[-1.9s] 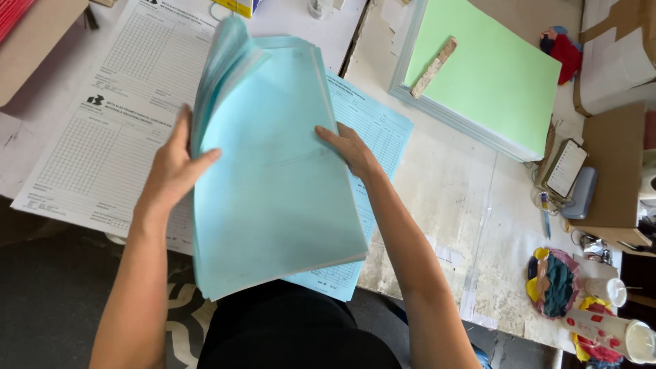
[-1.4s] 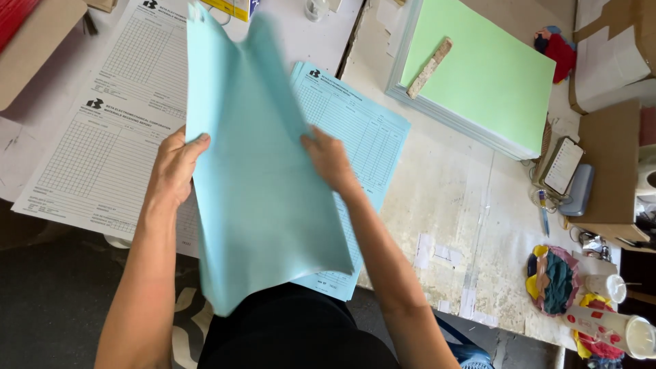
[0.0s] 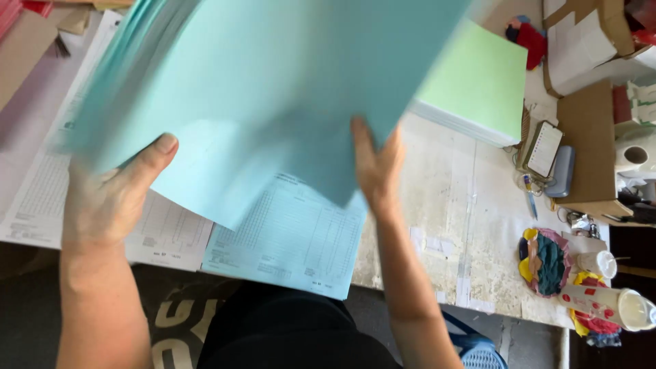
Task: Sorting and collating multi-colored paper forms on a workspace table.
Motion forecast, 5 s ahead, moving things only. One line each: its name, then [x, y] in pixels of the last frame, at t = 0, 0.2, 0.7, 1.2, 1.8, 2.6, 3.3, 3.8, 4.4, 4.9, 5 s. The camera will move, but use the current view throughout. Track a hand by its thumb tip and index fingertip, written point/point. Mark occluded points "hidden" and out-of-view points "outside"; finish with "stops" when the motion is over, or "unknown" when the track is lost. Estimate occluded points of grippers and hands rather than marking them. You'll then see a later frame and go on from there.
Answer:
sheaf of collated paper forms: [266, 92] [216, 134] [263, 161] [270, 169] [284, 127] [280, 177] [300, 188] [281, 184] [301, 147] [293, 184] [288, 183]
left hand: [172, 139]/[169, 112] [218, 185]/[203, 168] [226, 200]/[242, 200] [112, 151]/[157, 158] [130, 166]/[132, 175] [150, 167]/[140, 147] [235, 182]/[245, 141] [210, 158]/[206, 143] [173, 173]/[161, 170] [175, 161]/[164, 143] [190, 176]/[168, 144]
right hand: [358, 119]/[363, 106] [328, 78]/[321, 46] [413, 167]/[397, 171] [376, 191]/[383, 166] [441, 195]/[445, 188] [424, 202]/[433, 193] [381, 188]/[382, 173] [371, 193]/[375, 176] [422, 210]/[428, 203] [430, 211]/[438, 206] [405, 209]/[411, 201]

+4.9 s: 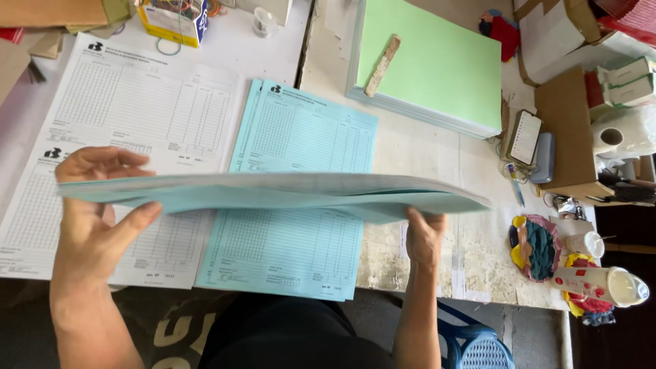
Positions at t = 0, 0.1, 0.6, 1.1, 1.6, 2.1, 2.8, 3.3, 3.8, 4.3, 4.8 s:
sheaf of collated paper forms: [277, 195] [272, 193] [270, 194] [293, 202] [261, 192] [266, 150] [279, 135] [260, 179] [263, 173] [273, 161] [259, 191]
left hand: [152, 186]/[139, 169] [171, 198]/[145, 169] [144, 199]/[146, 179] [215, 208]/[241, 180] [206, 187]/[191, 158] [135, 191]/[136, 193] [142, 112]/[124, 96] [154, 232]/[154, 233] [187, 149]/[182, 150] [126, 199]/[130, 191] [134, 212]/[82, 177]
right hand: [417, 205]/[424, 199] [393, 206]/[398, 198] [393, 194]/[394, 186] [371, 206]/[373, 182] [334, 209]/[341, 169] [405, 189]/[406, 181] [418, 151]/[429, 138] [370, 209]/[366, 197] [352, 184]/[356, 165] [419, 198]/[418, 201] [408, 195]/[422, 176]

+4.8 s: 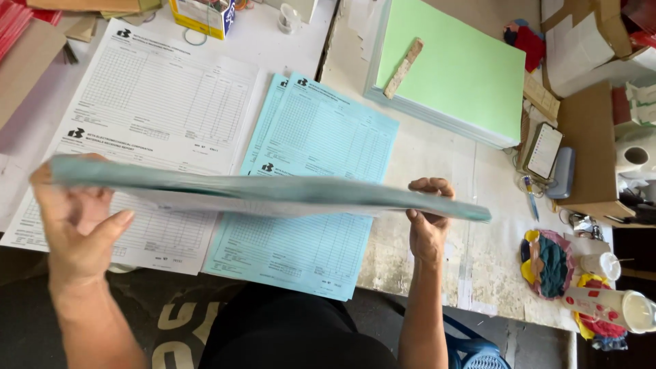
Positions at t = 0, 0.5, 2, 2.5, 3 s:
sheaf of collated paper forms: [266, 193] [269, 199] [239, 161] stops
left hand: [143, 203]/[97, 165] [148, 203]/[140, 198] outside unknown
right hand: [416, 208]/[431, 190] [419, 208]/[426, 200] [311, 182]/[319, 174] [309, 183]/[318, 175] [310, 182]/[322, 169]

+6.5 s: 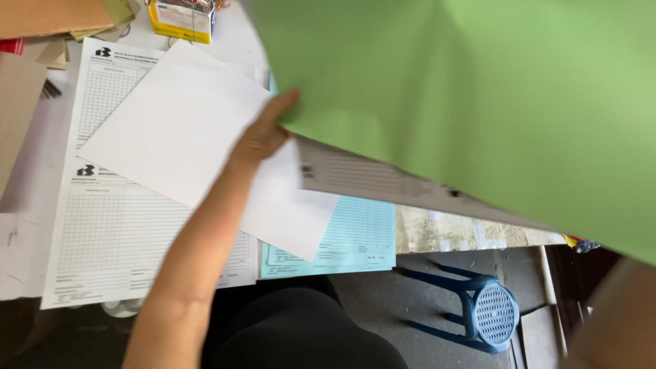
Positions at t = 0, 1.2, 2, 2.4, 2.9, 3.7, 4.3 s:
sheaf of collated paper forms: [379, 182] [232, 130] [352, 140] [337, 160] [336, 148] [304, 166] [311, 155]
loose green cover sheets: [461, 97] [242, 115] hidden hidden hidden hidden hidden
blank white sheet: [195, 138] [169, 36] [258, 89] hidden hidden hidden hidden
left hand: [292, 91]/[312, 93] [158, 83]/[147, 73] [232, 162]/[231, 163] [232, 171]/[216, 164] [244, 162]/[236, 155] [225, 180]/[189, 149] [326, 108]/[329, 101]
right hand: [643, 91]/[653, 50] [333, 164]/[353, 147] [459, 159]/[467, 151] [449, 161]/[461, 142] [433, 146]/[441, 136] [376, 152]/[375, 142] [474, 98]/[477, 87]

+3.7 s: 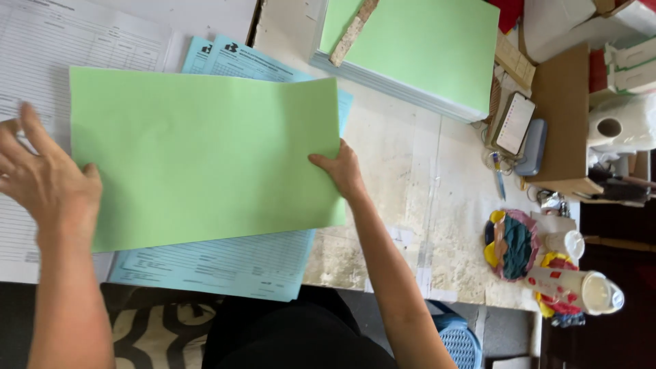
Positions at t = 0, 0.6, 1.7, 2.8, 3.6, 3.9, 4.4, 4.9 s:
sheaf of collated paper forms: [210, 159] [224, 146] [224, 146] [224, 146] [224, 146] [224, 146] [198, 158] [225, 148]
thick green-topped paper stack: [410, 46] [410, 46] [417, 34] [419, 24] [413, 27] [420, 24] [415, 39] [415, 39]
left hand: [87, 160]/[28, 116] [242, 93]/[248, 85] [333, 68]/[330, 45] [332, 71]/[330, 41] [327, 62]/[330, 36] [335, 69]/[333, 14] [55, 136]/[28, 125] [83, 98]/[91, 132]
right hand: [312, 156]/[321, 144] [466, 111]/[473, 96] [474, 108]/[476, 99] [496, 44]/[522, 25] outside outside [350, 140]/[345, 124] [334, 133]/[336, 130]

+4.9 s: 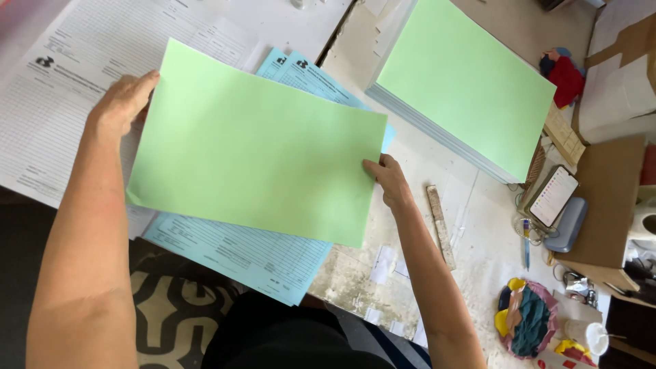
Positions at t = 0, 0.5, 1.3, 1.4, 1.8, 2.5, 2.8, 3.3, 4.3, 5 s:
sheaf of collated paper forms: [261, 149] [254, 134] [257, 135] [264, 146] [355, 108] [492, 92] [476, 93] [471, 95] [467, 80] [478, 98]
left hand: [156, 76]/[152, 107] [125, 94]/[125, 93] [124, 160]/[106, 130] [139, 176]/[127, 147] [232, 107]/[229, 83] [423, 39]/[414, 29] [408, 55]/[404, 39] [410, 61]/[404, 20] [384, 129]/[408, 93] [374, 120]/[404, 100]
right hand: [366, 160]/[368, 158] [396, 182]/[407, 174] [501, 205]/[499, 191] [515, 206]/[511, 192] [524, 184]/[525, 165] [559, 148]/[570, 138] [537, 150]/[541, 143] [530, 146]/[536, 142] [555, 183]/[521, 182] [542, 184]/[523, 175]

